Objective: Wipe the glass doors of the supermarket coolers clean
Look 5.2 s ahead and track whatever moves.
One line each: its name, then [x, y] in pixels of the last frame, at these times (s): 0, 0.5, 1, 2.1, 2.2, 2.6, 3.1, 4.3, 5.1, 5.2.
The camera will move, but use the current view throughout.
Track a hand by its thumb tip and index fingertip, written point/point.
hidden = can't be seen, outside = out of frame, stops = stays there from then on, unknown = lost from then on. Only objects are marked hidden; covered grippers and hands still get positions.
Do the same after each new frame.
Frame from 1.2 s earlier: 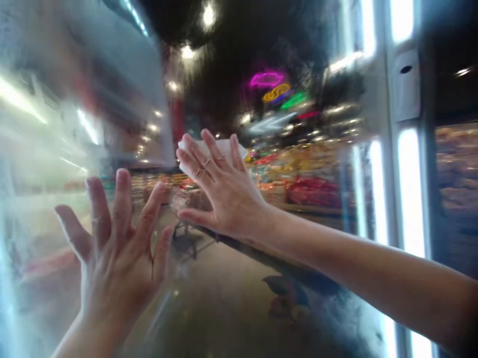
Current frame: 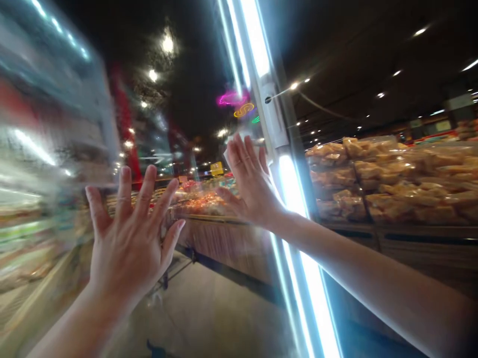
white paper wipe: [243, 154] [191, 238] [202, 249] outside outside outside outside outside outside outside
left hand: [180, 222]/[179, 179] [150, 302]/[148, 254] [154, 314]/[151, 270] outside outside outside outside outside outside outside
right hand: [212, 210]/[228, 155] [170, 297]/[163, 223] [179, 339]/[167, 268] outside outside outside outside outside outside outside

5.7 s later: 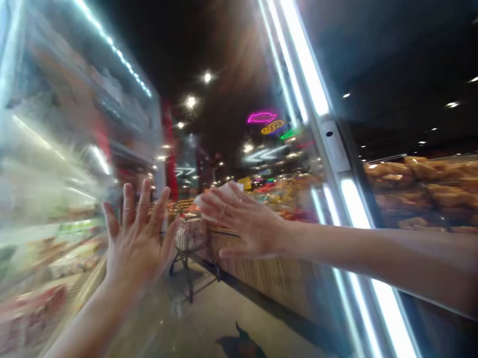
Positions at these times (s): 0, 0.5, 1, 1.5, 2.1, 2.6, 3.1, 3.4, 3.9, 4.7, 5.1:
white paper wipe: [223, 196] [306, 156] [280, 245] [357, 293] [334, 335] outside [320, 344] outside [190, 271] [93, 287] [89, 234]
left hand: [176, 223]/[168, 190] [235, 217]/[238, 183] [244, 235]/[250, 200] [247, 335]/[246, 294] outside/[248, 335] outside outside outside outside/[117, 322] [41, 349]/[30, 313] [45, 328]/[31, 291]
right hand: [220, 245]/[205, 197] [277, 206]/[287, 164] [278, 286]/[275, 224] [304, 340]/[328, 292] outside/[306, 338] outside outside/[301, 352] outside outside/[151, 308] outside/[42, 297] [77, 298]/[46, 245]

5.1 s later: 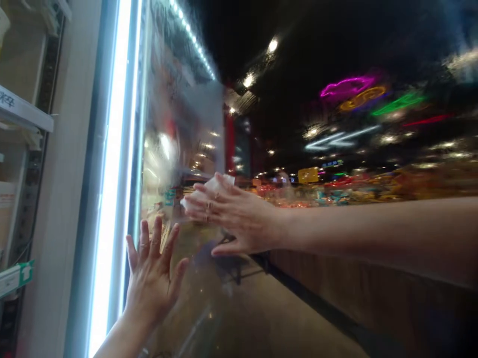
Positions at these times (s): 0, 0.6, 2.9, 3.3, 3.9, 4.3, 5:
white paper wipe: [211, 192] [303, 178] [279, 62] [295, 35] outside outside outside
left hand: [180, 257]/[177, 227] [239, 220]/[241, 184] [213, 118]/[210, 56] [212, 78]/[211, 25] [285, 31]/outside [268, 32]/outside [213, 24]/outside
right hand: [207, 241]/[185, 195] [311, 242]/[284, 187] [259, 95]/[255, 48] [270, 71]/[275, 24] outside outside outside

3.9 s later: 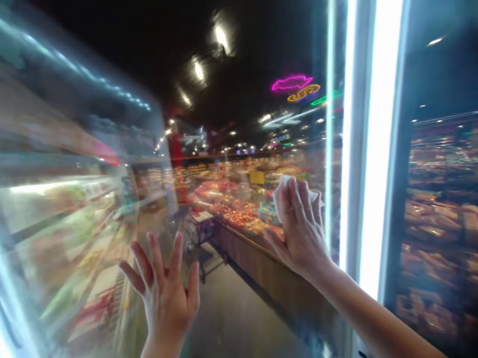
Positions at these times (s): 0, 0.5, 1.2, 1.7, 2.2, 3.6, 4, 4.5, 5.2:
white paper wipe: [297, 201] [301, 201] [193, 202] [113, 202] [131, 230] [339, 217] [295, 219] [186, 246] [95, 173]
left hand: [188, 266]/[178, 240] [173, 257]/[161, 231] [104, 260]/[77, 232] [80, 267]/[49, 239] [76, 279]/[43, 254] [227, 262]/[227, 233] [200, 267]/[198, 239] [144, 270]/[129, 243] [59, 215]/[37, 183]
right hand: [263, 235]/[283, 200] [268, 225]/[284, 179] [166, 236]/[173, 179] [80, 255]/[89, 199] [107, 278]/[99, 237] [293, 253]/[330, 218] [251, 267]/[272, 224] [172, 289]/[164, 239] [95, 222]/[64, 165]

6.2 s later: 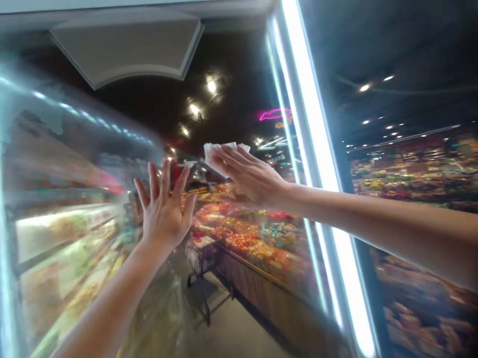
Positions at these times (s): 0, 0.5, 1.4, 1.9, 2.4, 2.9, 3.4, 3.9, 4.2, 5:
white paper wipe: [226, 157] [253, 183] [122, 165] [70, 223] [127, 194] [197, 247] [219, 221] [258, 261] [282, 238] [220, 303]
left hand: [192, 196]/[188, 167] [210, 199]/[210, 170] [77, 238]/[63, 208] [48, 240]/[21, 211] [88, 255]/[68, 226] [170, 265]/[153, 238] [168, 265]/[152, 240] [167, 268]/[153, 243] [165, 272]/[151, 245] [171, 312]/[162, 287]
right hand: [219, 209]/[210, 165] [256, 219]/[245, 170] [106, 227]/[94, 173] [77, 261]/[44, 224] [120, 264]/[99, 220] [183, 271]/[180, 233] [198, 264]/[205, 229] [237, 276]/[245, 246] [259, 274]/[274, 243] [193, 329]/[203, 293]

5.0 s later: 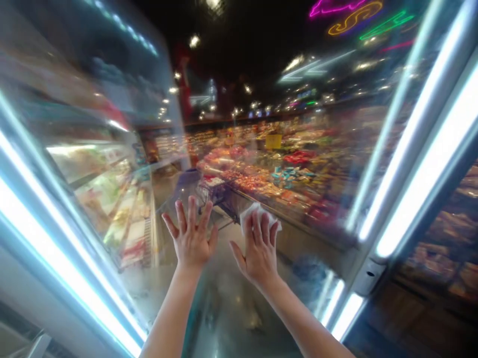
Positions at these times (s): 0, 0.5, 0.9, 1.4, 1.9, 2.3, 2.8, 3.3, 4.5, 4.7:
white paper wipe: [259, 219] [220, 228] [216, 229] [283, 201] [344, 210] [362, 204] [329, 222] [258, 193] [209, 186] [220, 228]
left hand: [210, 224]/[205, 204] [176, 238]/[163, 222] [177, 241]/[165, 223] [196, 237]/[184, 220] [265, 228]/[268, 208] [262, 229]/[265, 211] [253, 232]/[256, 213] [205, 232]/[199, 214] [164, 232]/[145, 214] [181, 217]/[165, 195]
right hand: [230, 235]/[246, 210] [197, 241]/[205, 220] [195, 247]/[203, 226] [250, 230]/[270, 210] [311, 228]/[334, 205] [325, 223]/[357, 199] [293, 228]/[322, 204] [229, 227]/[250, 202] [183, 224]/[192, 197] [204, 230]/[208, 206]

